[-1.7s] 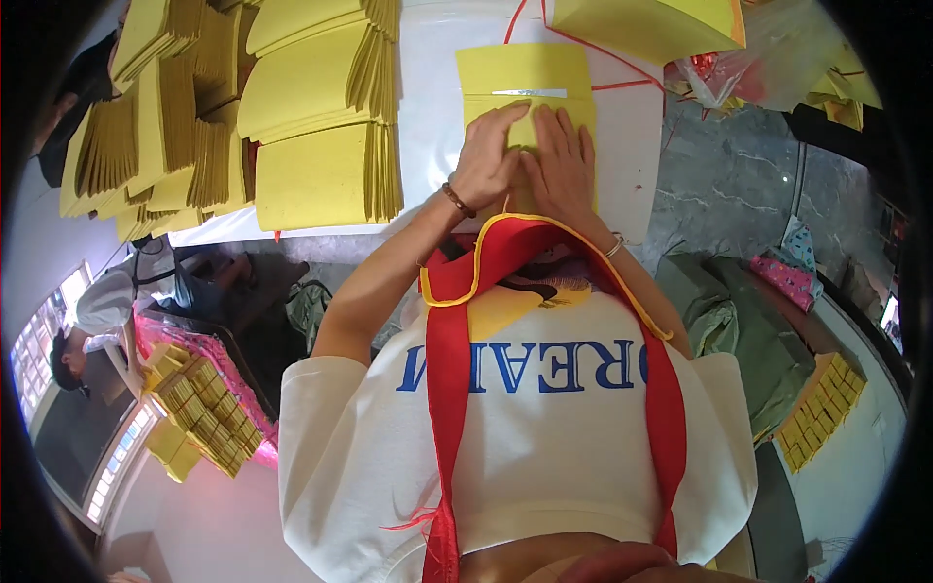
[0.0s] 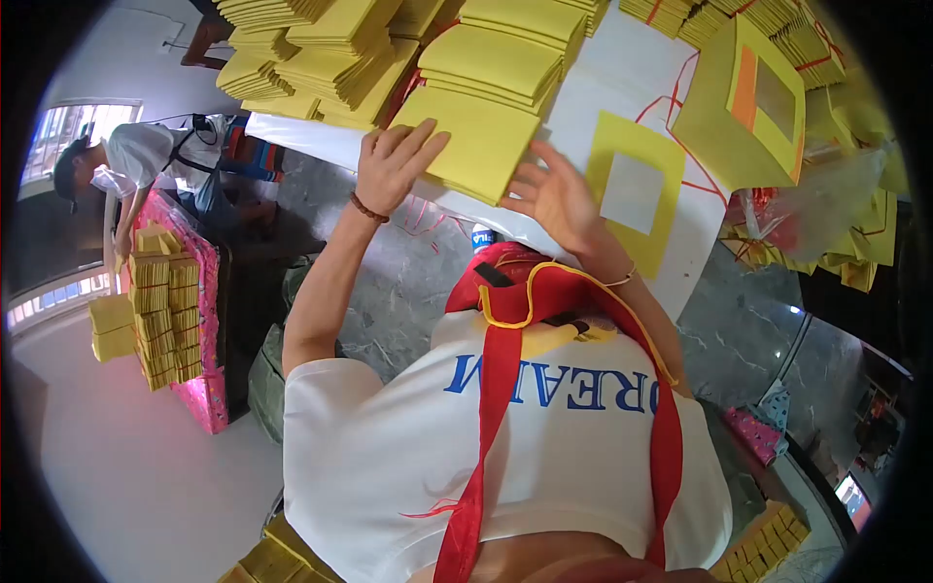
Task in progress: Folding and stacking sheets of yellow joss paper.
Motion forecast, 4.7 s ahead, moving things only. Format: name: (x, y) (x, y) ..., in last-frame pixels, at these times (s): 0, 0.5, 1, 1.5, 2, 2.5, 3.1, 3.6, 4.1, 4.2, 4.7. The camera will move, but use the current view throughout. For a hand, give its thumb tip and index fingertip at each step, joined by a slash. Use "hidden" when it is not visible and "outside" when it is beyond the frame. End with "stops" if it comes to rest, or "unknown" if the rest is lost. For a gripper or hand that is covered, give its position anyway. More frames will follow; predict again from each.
stack of folded yellow joss paper: (464, 160) (462, 143) (461, 137) (464, 145) (466, 142) (464, 144) (493, 181) (508, 173) (482, 177) (468, 178) (459, 145)
left hand: (423, 160)/(447, 135) (423, 163)/(432, 130) (418, 138)/(405, 116) (428, 143)/(417, 118) (435, 146)/(440, 133) (426, 140)/(438, 139) (446, 207)/(449, 159) (473, 199)/(474, 154) (391, 162)/(421, 145) (400, 164)/(416, 145) (414, 133)/(419, 119)
right hand: (551, 148)/(520, 141) (498, 170)/(499, 149) (508, 180)/(517, 168) (483, 185)/(504, 155) (486, 179)/(515, 151) (494, 177)/(514, 155) (528, 232)/(578, 158) (526, 216)/(573, 155) (512, 185)/(505, 171) (497, 179)/(494, 163) (495, 155)/(496, 146)

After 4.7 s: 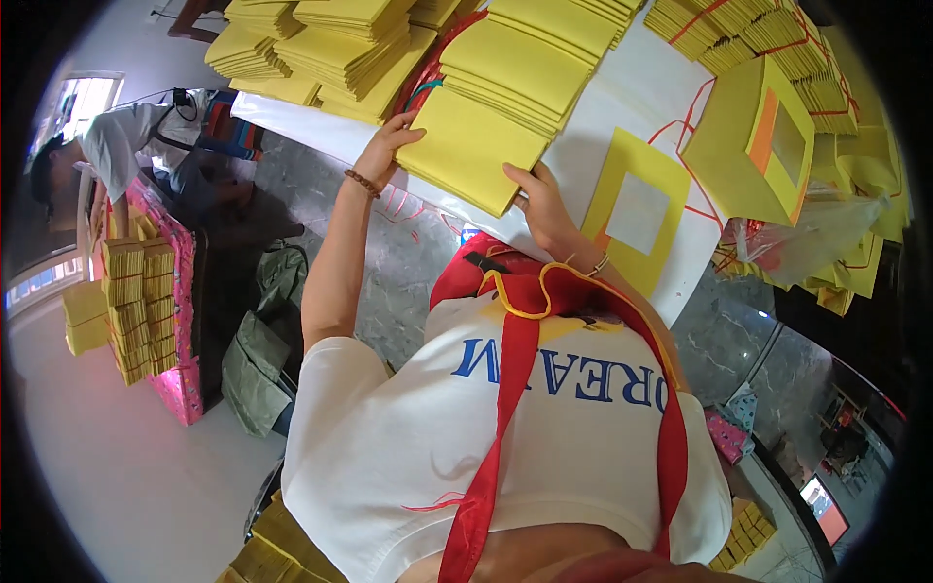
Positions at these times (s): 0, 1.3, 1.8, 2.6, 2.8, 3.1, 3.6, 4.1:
left hand: (421, 130)/(425, 114) (433, 120)/(426, 92) (591, 241)/(606, 228) (571, 242)/(588, 233) (574, 240)/(589, 231) (576, 238)/(590, 228) (575, 233)/(581, 210) (603, 237)/(590, 193)
right hand: (509, 164)/(506, 153) (616, 226)/(603, 204) (576, 544)/(538, 511) (575, 544)/(539, 485) (571, 535)/(537, 482) (598, 537)/(555, 490) (675, 250)/(662, 233) (657, 242)/(661, 228)

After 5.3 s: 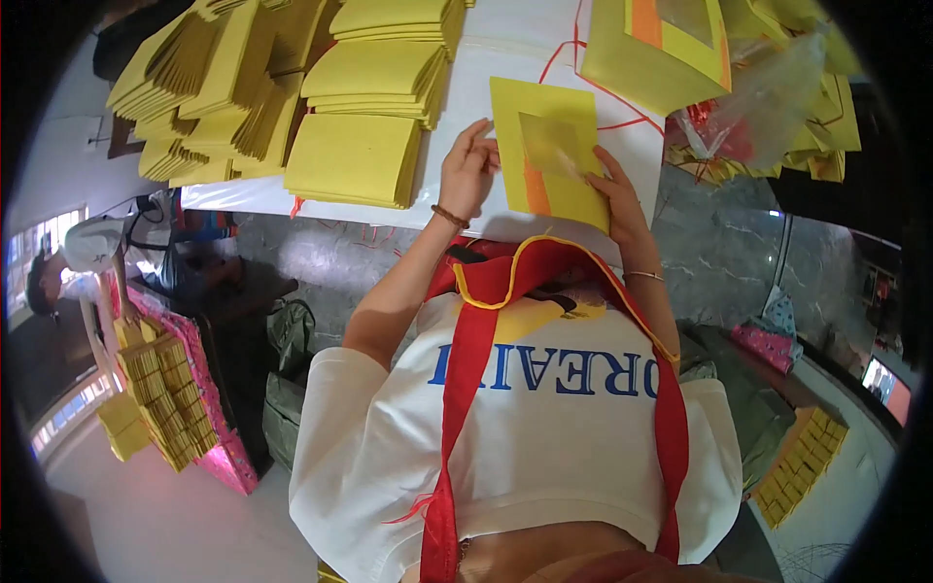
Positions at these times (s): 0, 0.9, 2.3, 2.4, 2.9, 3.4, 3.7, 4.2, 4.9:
yellow joss paper sheet with silver square: (550, 150) (550, 149) (537, 150) (538, 150) (541, 144) (535, 144) (536, 151) (555, 152) (357, 163)
left hand: (491, 152)/(487, 124) (500, 169)/(494, 168) (559, 178)/(553, 134) (557, 181)/(551, 135) (533, 172)/(539, 138) (506, 212)/(509, 173) (515, 203)/(523, 166) (529, 177)/(537, 155) (310, 178)/(285, 153)
right hand: (589, 173)/(593, 148) (582, 176)/(590, 155) (571, 170)/(577, 147) (570, 172)/(577, 147) (517, 173)/(529, 129) (545, 156)/(552, 120) (631, 130)/(605, 108) (635, 161)/(612, 152) (427, 146)/(443, 105)

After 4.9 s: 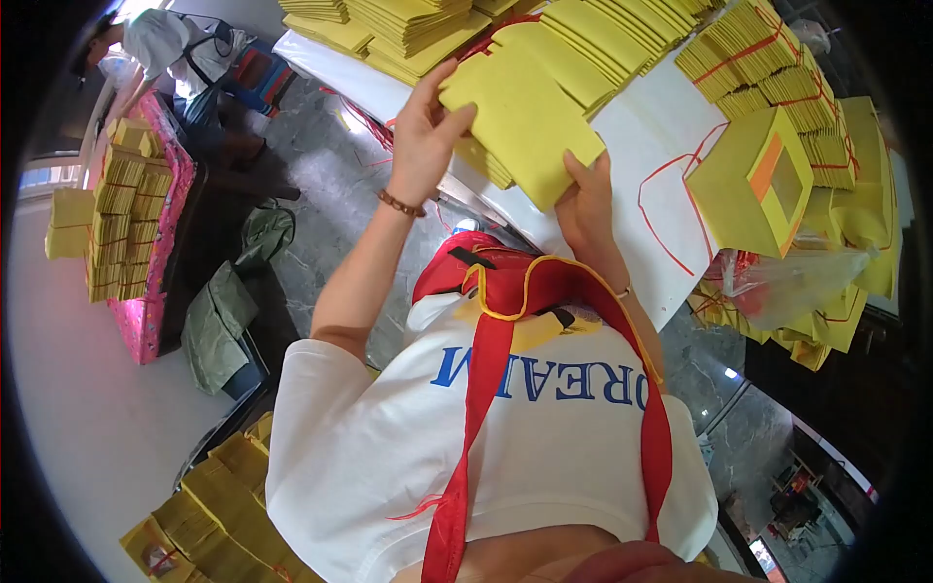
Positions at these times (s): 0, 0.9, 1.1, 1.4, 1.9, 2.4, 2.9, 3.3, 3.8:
stack of folded yellow joss paper: (481, 154) (491, 121) (494, 121) (488, 123) (503, 157) (665, 162) (684, 180) (672, 176) (663, 175)
left hand: (471, 104)/(455, 68) (449, 103)/(441, 102) (458, 99)/(451, 106) (450, 110)/(454, 95) (446, 152)/(447, 98) (635, 104)/(638, 68) (668, 145)/(673, 118) (658, 137)/(670, 116) (664, 145)/(654, 117)
right hand: (569, 153)/(589, 132) (512, 148)/(532, 140) (511, 149)/(527, 138) (508, 157)/(521, 137) (535, 197)/(565, 149) (676, 201)/(664, 171) (678, 216)/(670, 184) (667, 213)/(657, 180) (663, 213)/(649, 180)

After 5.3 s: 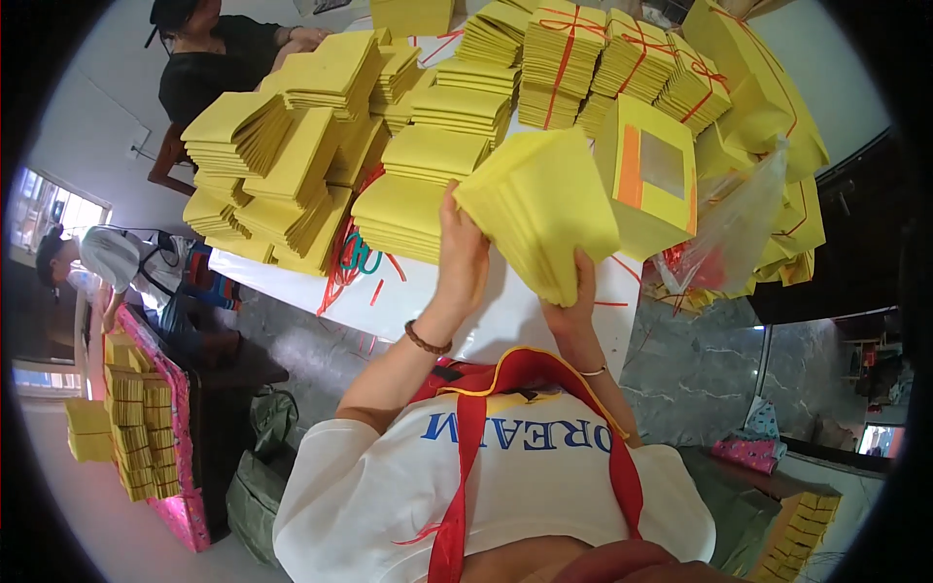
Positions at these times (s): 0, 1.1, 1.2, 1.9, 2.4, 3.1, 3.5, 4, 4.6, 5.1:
stack of folded yellow joss paper: (539, 207) (458, 70) (459, 70) (469, 75) (471, 76) (477, 65) stops
left hand: (483, 207)/(459, 180) (438, 54)/(448, 59) (440, 55)/(450, 59) (462, 61)/(465, 72) (458, 61)/(461, 71) (446, 46)/(436, 54) (478, 37)/(480, 27) (595, 142)/(587, 165) (582, 160)/(595, 184) (596, 150)/(597, 178)
right hand: (577, 252)/(562, 231) (511, 115)/(525, 116) (508, 116)/(524, 117) (486, 115)/(500, 107) (482, 116)/(498, 110) (479, 119)/(509, 103) (545, 245)/(546, 233) (696, 248)/(685, 239) (663, 225)/(650, 224) (671, 212)/(656, 208)

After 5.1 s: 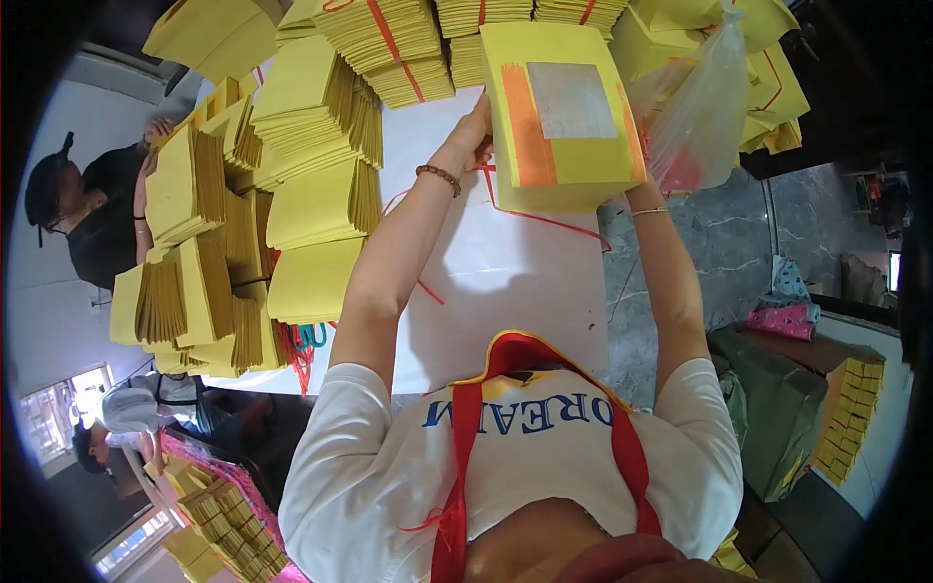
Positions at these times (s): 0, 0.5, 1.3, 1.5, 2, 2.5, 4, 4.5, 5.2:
tall block of unfolded joss paper: (563, 114) (561, 114) (617, 95) (628, 81) (514, 211) (512, 225) (528, 199) stops
loose red ribbon: (499, 208) (499, 208) (499, 208) (499, 208) (499, 208) (499, 208) (499, 208) (407, 215) (427, 171)
left hand: (491, 96)/(509, 122) (486, 91)/(521, 103) (521, 28)/(564, 30) (520, 27)/(567, 28) (467, 189)/(491, 191) (450, 229)/(470, 219) (452, 254)/(444, 228) (448, 202)/(450, 175) (430, 168)/(428, 152)
right hand: (612, 126)/(594, 126) (614, 130)/(597, 128) (685, 118)/(671, 117) (696, 113)/(682, 110) (589, 216)/(573, 206) (573, 221)/(558, 210) (573, 229)/(555, 216) stops

